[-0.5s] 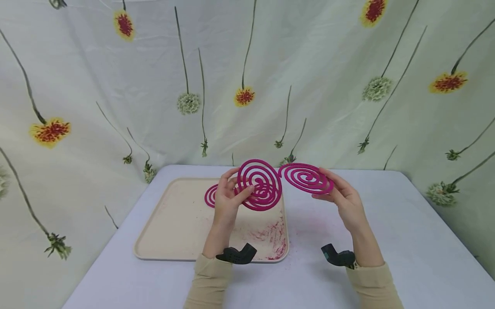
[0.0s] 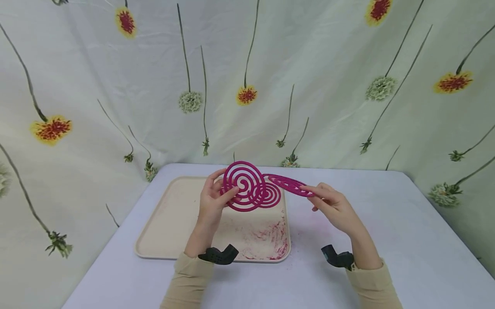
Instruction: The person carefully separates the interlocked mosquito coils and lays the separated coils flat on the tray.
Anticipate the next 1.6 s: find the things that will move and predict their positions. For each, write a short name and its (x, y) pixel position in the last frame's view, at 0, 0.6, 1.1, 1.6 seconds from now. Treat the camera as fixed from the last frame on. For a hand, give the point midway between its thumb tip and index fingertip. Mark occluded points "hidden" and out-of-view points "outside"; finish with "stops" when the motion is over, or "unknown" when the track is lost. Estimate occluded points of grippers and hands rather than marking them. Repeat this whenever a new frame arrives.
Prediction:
magenta spiral mosquito coil: (244, 185) (238, 190) (230, 201) (219, 211)
magenta spiral mosquito coil: (290, 185) (289, 184) (276, 198) (268, 208)
left hand: (222, 177) (216, 181) (211, 188) (203, 196)
right hand: (297, 195) (300, 188) (286, 194) (277, 204)

